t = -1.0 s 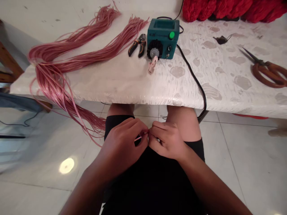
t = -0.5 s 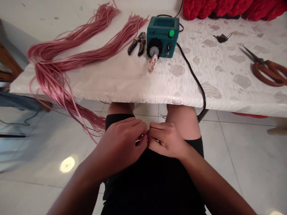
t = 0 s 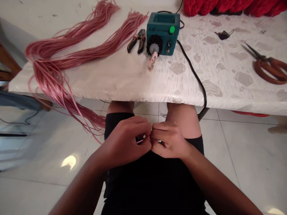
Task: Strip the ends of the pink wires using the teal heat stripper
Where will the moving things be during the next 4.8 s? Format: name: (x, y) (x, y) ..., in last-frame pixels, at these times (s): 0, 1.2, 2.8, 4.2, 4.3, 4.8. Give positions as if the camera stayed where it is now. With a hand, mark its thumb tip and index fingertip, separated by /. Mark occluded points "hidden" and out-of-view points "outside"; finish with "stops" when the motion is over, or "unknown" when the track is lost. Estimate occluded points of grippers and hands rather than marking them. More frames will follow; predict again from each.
single pink wire: (140, 140) (149, 132) (128, 125) (151, 127) (149, 128) (147, 134)
left hand: (144, 136)/(144, 144) (144, 135)/(143, 138) (64, 86)/(75, 103) (148, 127)/(144, 140) (147, 127)/(144, 140) (147, 133)/(142, 145)
right hand: (153, 137)/(159, 145) (152, 135)/(156, 143) (159, 115)/(163, 127) (151, 124)/(153, 131) (151, 125)/(154, 133) (148, 131)/(151, 138)

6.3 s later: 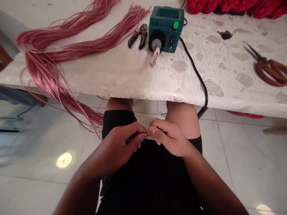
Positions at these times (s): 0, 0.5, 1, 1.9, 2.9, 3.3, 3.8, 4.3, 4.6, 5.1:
single pink wire: (148, 134) (148, 131) (148, 134) (144, 142) (142, 142) (143, 141) (143, 143) (144, 141) (145, 137) (145, 131)
left hand: (144, 134)/(145, 142) (143, 131)/(144, 137) (144, 135)/(145, 140) (142, 144)/(133, 153) (141, 143)/(132, 152) (140, 143)/(134, 152) (139, 145)/(135, 153) (141, 145)/(135, 153) (140, 141)/(136, 149) (141, 134)/(141, 142)
right hand: (149, 128)/(158, 141) (150, 132)/(148, 137) (152, 133)/(153, 142) (149, 145)/(146, 151) (146, 143)/(146, 150) (148, 143)/(153, 151) (150, 143)/(153, 151) (151, 142)/(155, 149) (149, 141)/(143, 141) (145, 134)/(143, 132)

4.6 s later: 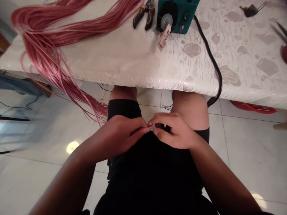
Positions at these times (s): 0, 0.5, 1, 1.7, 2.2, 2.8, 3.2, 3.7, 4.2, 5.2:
single pink wire: (150, 127) (151, 120) (152, 122) (152, 122) (153, 128) (152, 125) stops
left hand: (146, 130)/(141, 138) (147, 123)/(146, 131) (148, 123)/(151, 130) (149, 125)/(149, 131) (149, 129)/(152, 135) (148, 127)/(150, 132) (146, 129)/(147, 133) (147, 130)/(146, 133) (149, 129)/(143, 134) (148, 128)/(146, 131)
right hand: (154, 130)/(148, 130) (151, 123)/(148, 121) (155, 123)/(155, 124) (154, 125)/(152, 124) (160, 129)/(163, 135) (154, 126)/(153, 128) (153, 128)/(150, 130) (155, 129)/(154, 132) (154, 129)/(150, 130) (154, 129)/(153, 137)

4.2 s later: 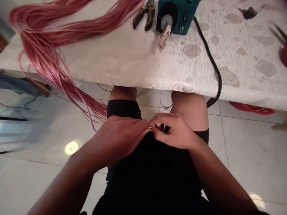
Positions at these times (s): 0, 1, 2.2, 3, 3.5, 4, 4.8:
left hand: (148, 130)/(143, 135) (148, 129)/(145, 131) (146, 130)/(144, 134) (148, 131)/(144, 136) (147, 131)/(145, 135) (147, 132)/(144, 138) (148, 134)/(139, 144)
right hand: (154, 130)/(149, 131) (153, 130)/(152, 138) (155, 131)/(157, 140) (156, 132)/(166, 140) (155, 130)/(157, 138) (153, 131)/(154, 140) (154, 135)/(164, 142)

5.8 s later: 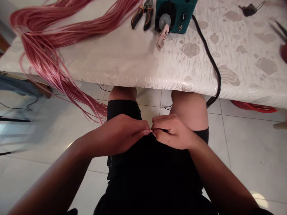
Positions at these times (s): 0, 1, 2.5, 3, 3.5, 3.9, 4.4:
single pink wire: (152, 131) (146, 131) (97, 147) (101, 149) hidden hidden hidden
left hand: (146, 132)/(142, 141) (144, 133)/(136, 141) (151, 151)/(143, 156) (153, 146)/(153, 159) (143, 148)/(137, 150) (141, 148)/(135, 153) (142, 142)/(137, 152)
right hand: (155, 131)/(163, 141) (149, 134)/(151, 140) unknown

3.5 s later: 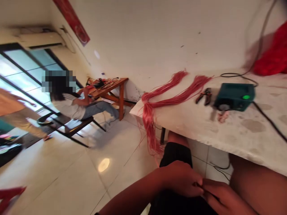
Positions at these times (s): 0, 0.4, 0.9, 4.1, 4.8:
single pink wire: hidden hidden hidden (229, 154) (190, 106)
left hand: (203, 197)/(196, 195) (203, 194)/(198, 196) (207, 188)/(203, 195) (217, 154)/(223, 162) (211, 91)/(206, 97)
right hand: (202, 191)/(198, 197) (211, 195)/(200, 201) (212, 189)/(213, 200) unknown

